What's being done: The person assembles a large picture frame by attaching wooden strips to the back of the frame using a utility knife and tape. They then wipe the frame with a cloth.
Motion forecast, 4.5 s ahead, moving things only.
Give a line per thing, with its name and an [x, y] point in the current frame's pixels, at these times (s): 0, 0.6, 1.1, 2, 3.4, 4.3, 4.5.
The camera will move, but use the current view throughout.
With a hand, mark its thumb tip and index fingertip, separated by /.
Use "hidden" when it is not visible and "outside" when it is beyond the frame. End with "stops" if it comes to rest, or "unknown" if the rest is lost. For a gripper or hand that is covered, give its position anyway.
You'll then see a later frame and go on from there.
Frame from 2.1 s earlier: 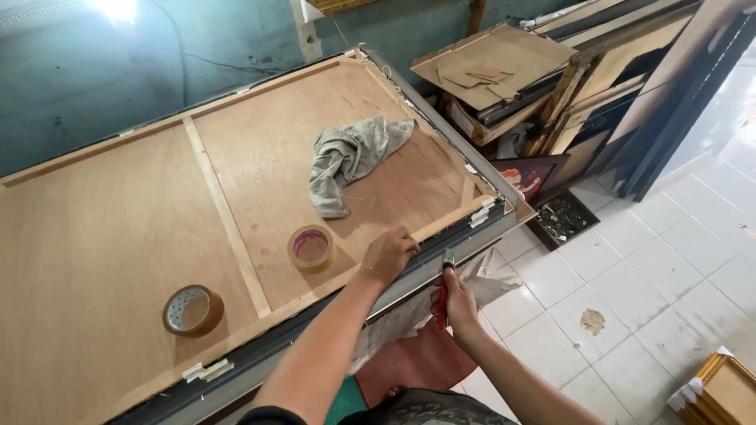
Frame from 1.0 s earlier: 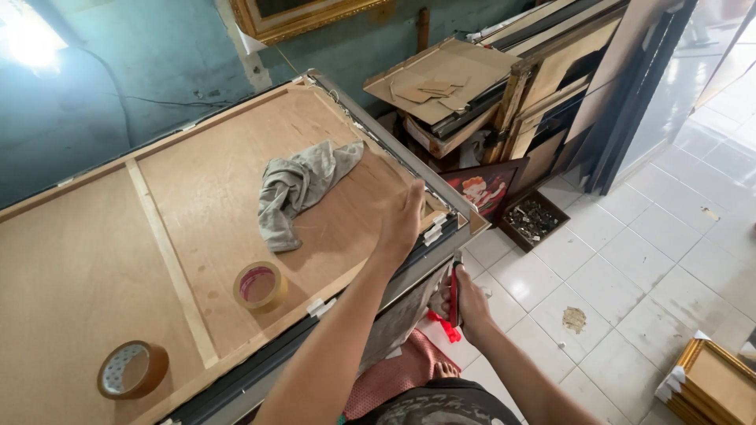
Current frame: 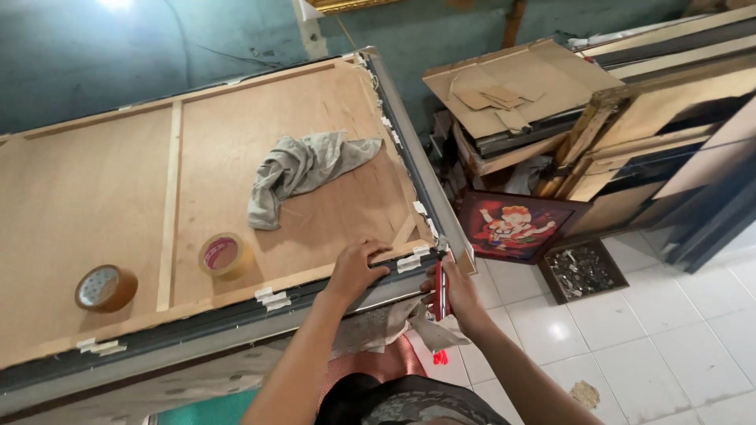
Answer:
red utility knife: [439, 287] [394, 305] [412, 288] [384, 311] [312, 312] outside outside
left hand: [389, 272]/[390, 250] [376, 243]/[373, 254] [391, 256]/[387, 257] [325, 227]/[336, 246] [286, 385]/[284, 403] outside outside
right hand: [446, 255]/[428, 273] [395, 281]/[382, 307] [415, 261]/[403, 282] [384, 285]/[372, 309] [319, 290]/[304, 307] outside outside

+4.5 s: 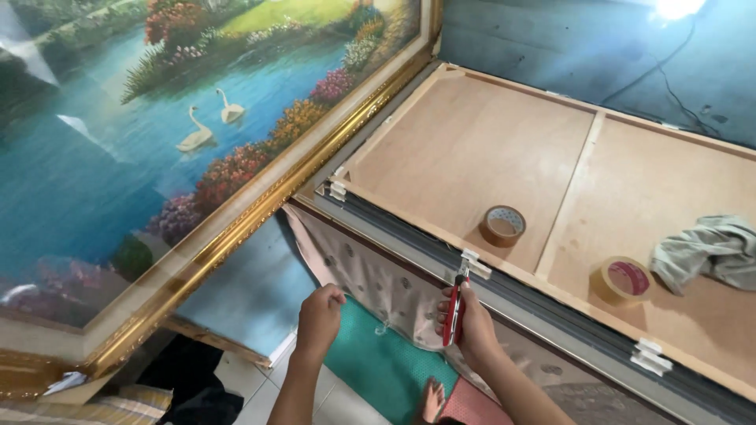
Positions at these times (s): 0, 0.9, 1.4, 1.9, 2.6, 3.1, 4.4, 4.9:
red utility knife: [455, 306] [421, 203] [400, 238] [437, 245] [434, 264] [401, 258] [342, 205] [346, 206]
left hand: [331, 300]/[344, 306] [381, 214]/[374, 208] [378, 194]/[375, 197] [406, 195]/[404, 191] [437, 223]/[438, 222] [443, 213]/[444, 216] [327, 152]/[326, 157] [338, 173]/[338, 174]
right hand: [465, 285]/[443, 293] [425, 188]/[415, 197] [407, 221]/[397, 232] [452, 237]/[438, 235] [446, 248]/[435, 254] [410, 244]/[397, 254] [347, 189]/[338, 200] [352, 190]/[343, 201]

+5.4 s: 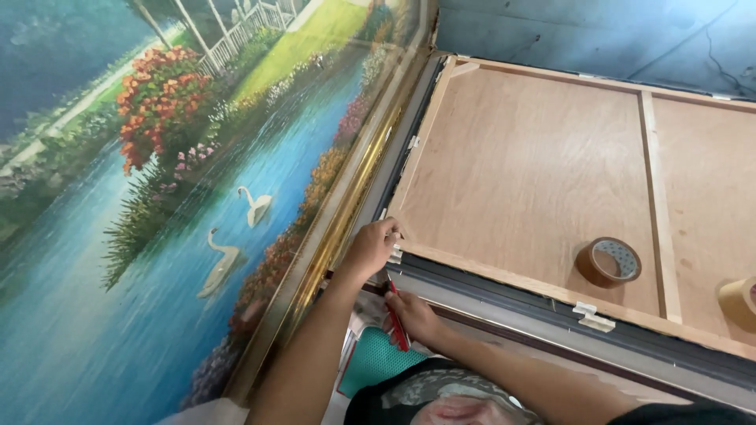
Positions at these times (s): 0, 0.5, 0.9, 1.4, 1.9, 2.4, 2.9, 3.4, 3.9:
red utility knife: [397, 316] [396, 314] [400, 273] [407, 255] [403, 251] [394, 254] [405, 243] [400, 246] [394, 250]
left hand: [393, 234]/[397, 238] [387, 238]/[385, 246] [366, 327]/[363, 312] [369, 258]/[369, 256] [376, 231]/[377, 236] [372, 225]/[369, 231] [379, 239]/[378, 241] [372, 237]/[376, 248] [371, 238]/[375, 240]
right hand: [388, 292]/[389, 310] [383, 304]/[383, 317] [394, 259]/[389, 272] [402, 239]/[399, 248] [396, 246]/[397, 241] [390, 253]/[391, 247] [402, 241]/[405, 232] [397, 248]/[398, 239] [390, 251]/[391, 243]

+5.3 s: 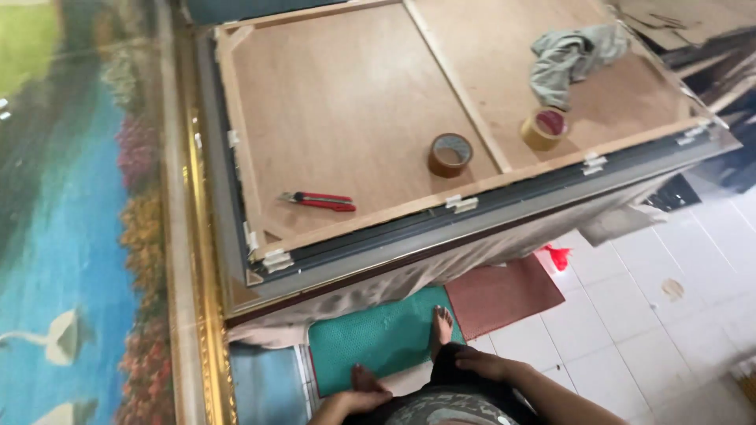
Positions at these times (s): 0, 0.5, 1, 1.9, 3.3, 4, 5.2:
brown packing tape roll: [449, 155] [449, 155] [449, 155] [590, 117] [706, 155] [708, 163] [713, 150]

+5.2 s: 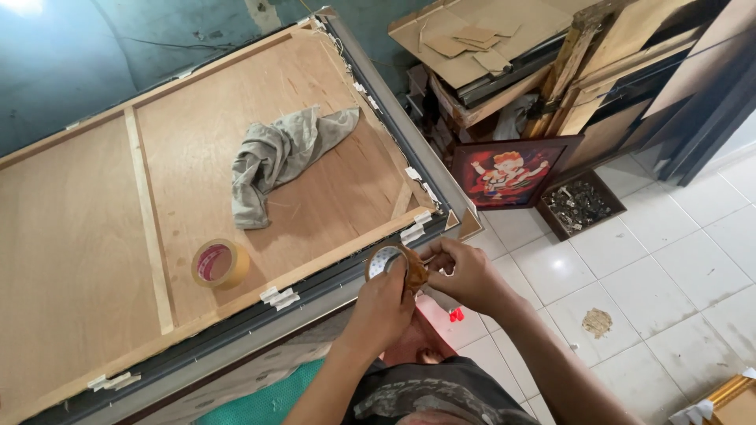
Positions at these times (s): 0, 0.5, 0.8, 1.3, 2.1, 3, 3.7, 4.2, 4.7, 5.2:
brown packing tape roll: [395, 269] [350, 295] [283, 318] [295, 317] [304, 315] stops
left hand: [407, 291]/[407, 264] [370, 307]/[359, 282] [302, 326]/[291, 316] [315, 332]/[301, 338] [326, 326]/[293, 296] [324, 326]/[291, 294] [324, 326]/[288, 294] [327, 324]/[286, 298] [326, 325]/[284, 296] [329, 324]/[299, 304]
right hand: [426, 275]/[422, 265] [458, 235]/[459, 234] [476, 204]/[478, 205] [468, 217]/[471, 211] [467, 212]/[469, 208] [459, 202]/[461, 199] [464, 212]/[472, 192] [455, 205]/[462, 186] [437, 201]/[437, 179] [456, 200]/[428, 194]

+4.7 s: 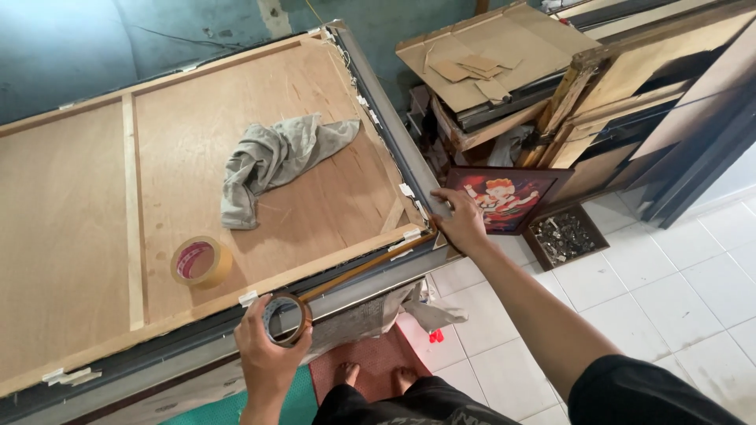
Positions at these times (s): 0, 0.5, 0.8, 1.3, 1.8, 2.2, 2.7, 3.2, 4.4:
brown packing tape roll: [285, 320] [288, 319] [287, 318] [279, 324] [168, 365] [127, 381] [128, 376] [131, 378] [135, 377]
left hand: [308, 331]/[268, 298] [311, 330]/[282, 307] [316, 332]/[295, 327] [281, 353]/[279, 339] [173, 396]/[167, 386] [148, 400]/[139, 399] [163, 383]/[148, 399] [166, 377]/[154, 395] [167, 381]/[153, 385]
right hand: [431, 216]/[433, 195] [451, 216]/[423, 208] [457, 224]/[432, 213] [409, 265]/[435, 208] [402, 272]/[434, 215] [311, 302]/[303, 256] [259, 329]/[229, 286] [254, 325]/[223, 288] [219, 327]/[207, 303]

